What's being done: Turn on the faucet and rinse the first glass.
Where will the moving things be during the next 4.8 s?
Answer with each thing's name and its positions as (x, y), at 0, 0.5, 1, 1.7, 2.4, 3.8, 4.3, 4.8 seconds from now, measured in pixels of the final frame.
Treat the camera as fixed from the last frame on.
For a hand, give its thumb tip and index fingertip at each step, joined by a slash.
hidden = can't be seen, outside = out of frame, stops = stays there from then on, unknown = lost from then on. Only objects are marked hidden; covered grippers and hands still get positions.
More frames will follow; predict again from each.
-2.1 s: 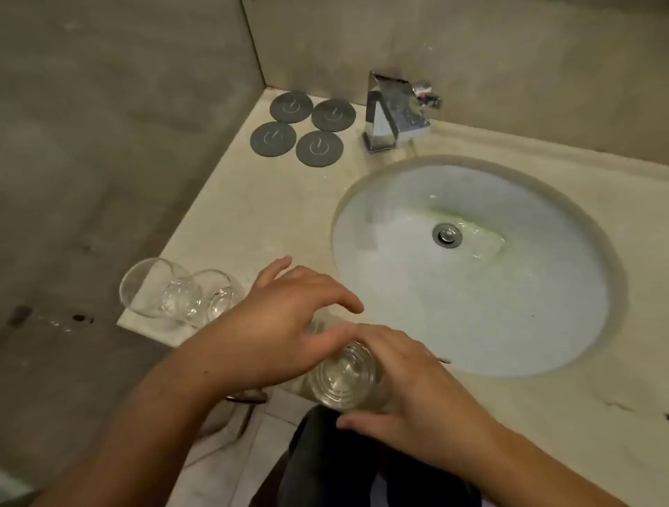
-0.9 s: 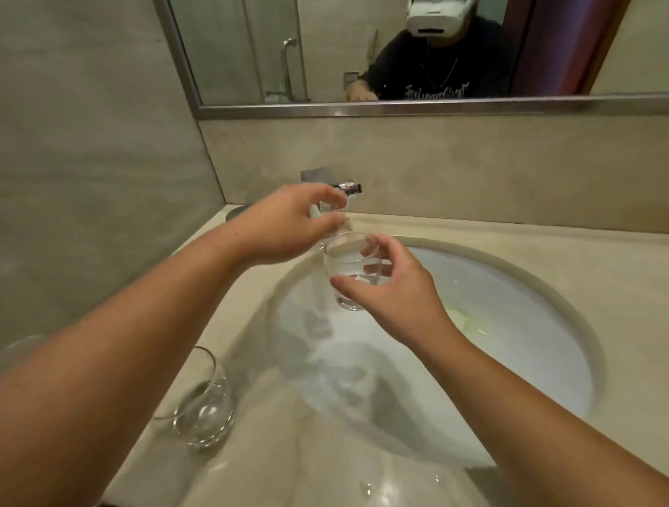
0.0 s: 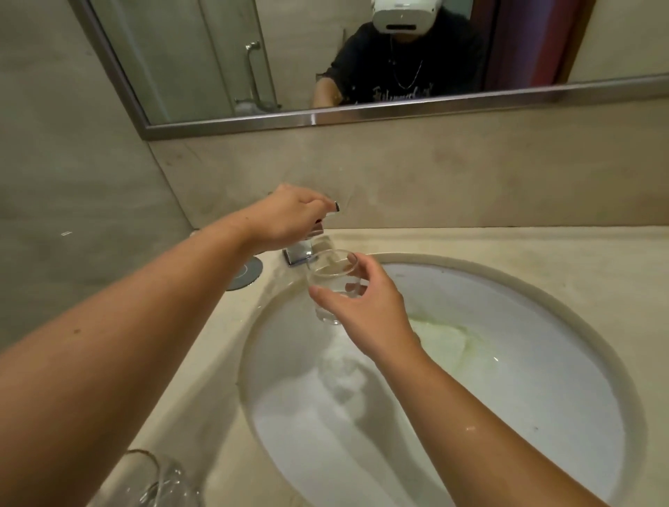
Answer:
small clear glass: (333, 284) (353, 296) (359, 290) (356, 285) (324, 274) (316, 287) stops
left hand: (321, 205)/(338, 215) (317, 207)/(341, 210) (320, 201)/(344, 209) (319, 195)/(334, 177) (310, 294)/(305, 254) (319, 313)/(313, 268) (322, 277)/(331, 254) (316, 258)/(330, 272)
right hand: (313, 286)/(340, 256) (335, 293)/(362, 267) (349, 279)/(372, 263) (352, 277)/(371, 254) (331, 265)/(329, 264) (323, 275)/(316, 287) (327, 265)/(310, 283) (324, 269)/(310, 279)

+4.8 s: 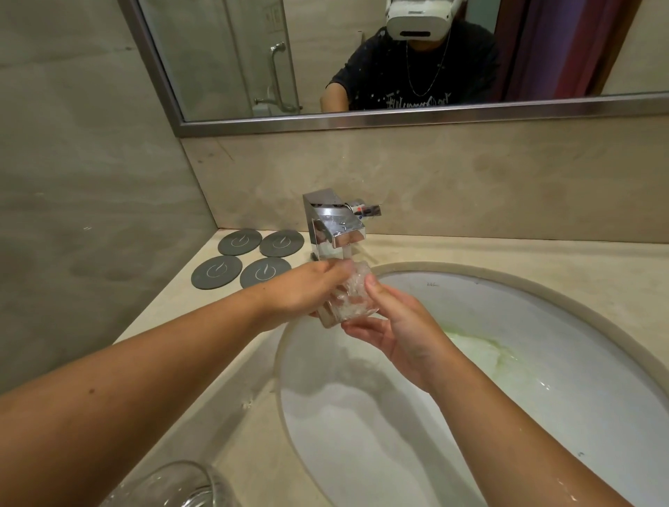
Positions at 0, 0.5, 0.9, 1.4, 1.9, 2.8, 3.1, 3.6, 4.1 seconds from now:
left hand: (356, 265)/(367, 279) (369, 299)/(352, 264) (365, 291)/(359, 285) (349, 316)/(334, 275) (348, 301)/(343, 285) (339, 306)/(338, 303) (347, 323)/(334, 269) (338, 299)/(336, 296) (356, 315)/(340, 264)
right hand: (364, 276)/(345, 286) (376, 268)/(349, 288) (367, 275)/(347, 286) (372, 269)/(352, 284) (368, 269)/(354, 285) (364, 273)/(348, 287) (367, 268)/(350, 287) (362, 286)/(347, 291) (361, 280)/(354, 291)

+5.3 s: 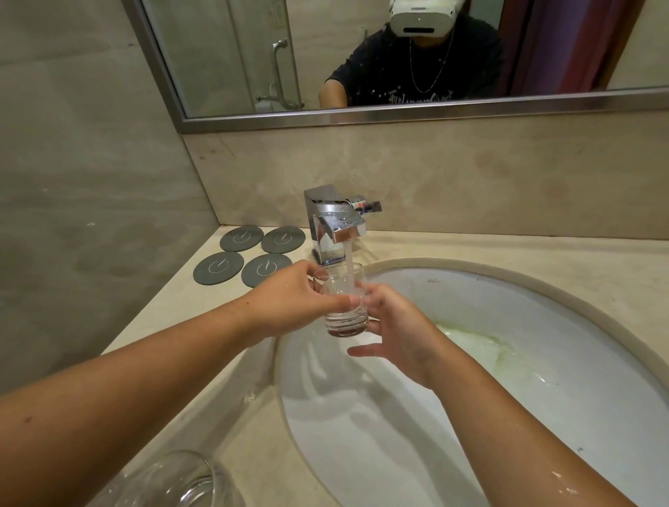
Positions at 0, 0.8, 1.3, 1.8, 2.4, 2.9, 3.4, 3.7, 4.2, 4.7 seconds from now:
small clear glass: (344, 300) (354, 295) (365, 293) (359, 301) (352, 284) (355, 291) (353, 292) (345, 301) (349, 289) (347, 297)
left hand: (360, 300)/(331, 278) (349, 323)/(359, 301) (358, 294)/(363, 295) (337, 317)/(342, 317) (366, 304)/(368, 294) (360, 315)/(360, 312) (336, 314)/(344, 262) (344, 324)/(347, 261) (350, 319)/(347, 276) (337, 324)/(349, 267)
right hand: (359, 305)/(334, 289) (348, 331)/(354, 279) (346, 326)/(364, 269) (340, 333)/(355, 280) (349, 319)/(355, 275) (338, 329)/(351, 282) (329, 321)/(353, 276) (327, 331)/(337, 283) (334, 313)/(354, 274) (338, 324)/(337, 289)

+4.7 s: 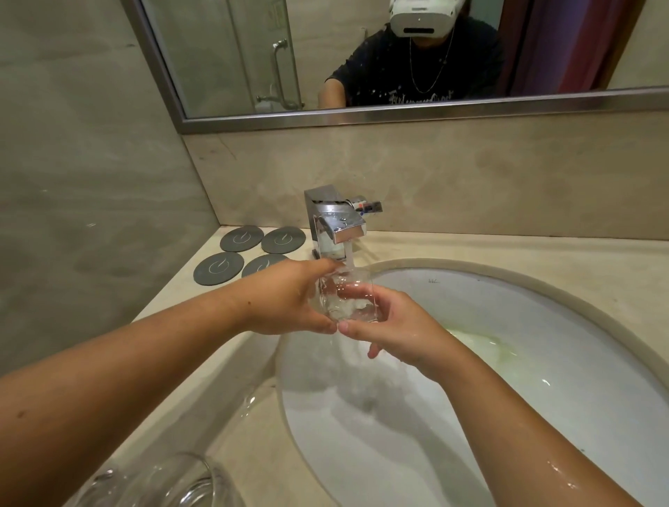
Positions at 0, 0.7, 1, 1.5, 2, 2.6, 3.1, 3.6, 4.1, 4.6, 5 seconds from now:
small clear glass: (347, 298) (346, 277) (346, 295) (348, 289) (346, 281) (351, 292) (350, 293) (345, 296) (359, 301) (353, 302) (368, 300)
left hand: (337, 325)/(350, 268) (353, 315)/(339, 267) (356, 306)/(339, 274) (325, 284)/(344, 274) (319, 276)/(322, 300) (343, 271)/(330, 281) (341, 269)/(325, 295) (362, 316)/(351, 269) (352, 328)/(351, 273) (345, 322)/(340, 267) (367, 299)/(354, 265)
right hand: (339, 325)/(337, 290) (342, 286)/(362, 267) (344, 285)/(341, 283) (334, 316)/(352, 259) (339, 297)/(358, 256) (334, 319)/(341, 285) (345, 287)/(344, 285) (366, 278)/(334, 294) (370, 281)/(355, 301) (375, 284)/(370, 309) (393, 283)/(378, 312)

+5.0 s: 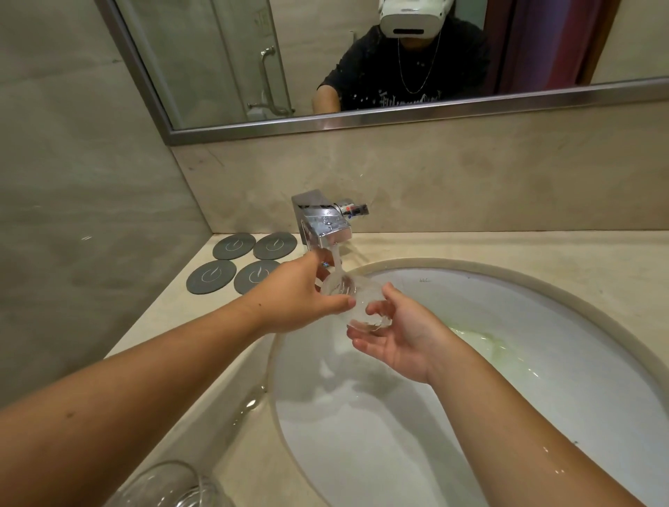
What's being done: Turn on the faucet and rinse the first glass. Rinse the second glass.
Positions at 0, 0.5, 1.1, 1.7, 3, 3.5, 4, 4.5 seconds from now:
small clear glass: (358, 302) (348, 295) (349, 284) (342, 290) (363, 368) (398, 378) stops
left hand: (356, 301)/(342, 268) (331, 271)/(330, 291) (314, 282)/(323, 281) (320, 287)/(320, 278) (339, 337)/(343, 345) (354, 364)/(351, 372) (319, 353)/(325, 349) (248, 369)/(267, 368)
right hand: (382, 284)/(368, 314) (363, 285)/(354, 291) (327, 299)/(356, 262) (331, 319)/(348, 263) (355, 384)/(368, 341) (393, 399)/(397, 347) (329, 399)/(333, 335) outside/(174, 445)

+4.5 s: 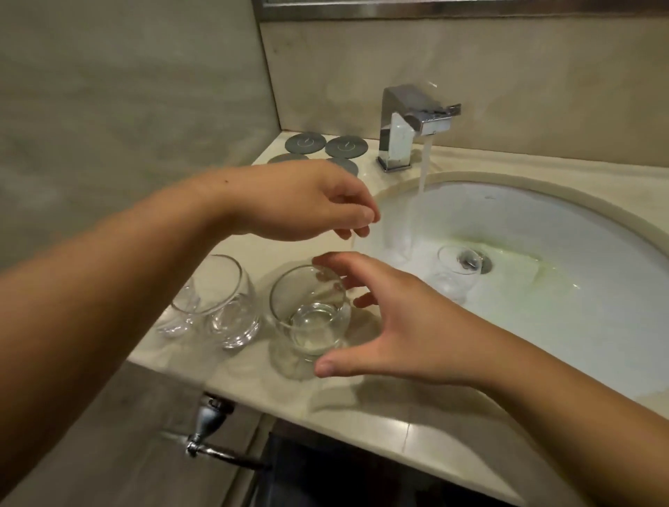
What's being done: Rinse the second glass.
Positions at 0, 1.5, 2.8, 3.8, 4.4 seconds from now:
rounded clear glass tumbler: (310, 312) (431, 193) (417, 183) (414, 188) (415, 180)
left hand: (370, 212)/(379, 219) (415, 184)/(415, 170) (424, 186)/(403, 169) (409, 168)/(401, 182) (410, 170)/(401, 179)
right hand: (313, 369)/(312, 257) (415, 187)/(442, 155) (443, 182)/(434, 183) (437, 178)/(426, 182) (447, 172)/(432, 175)

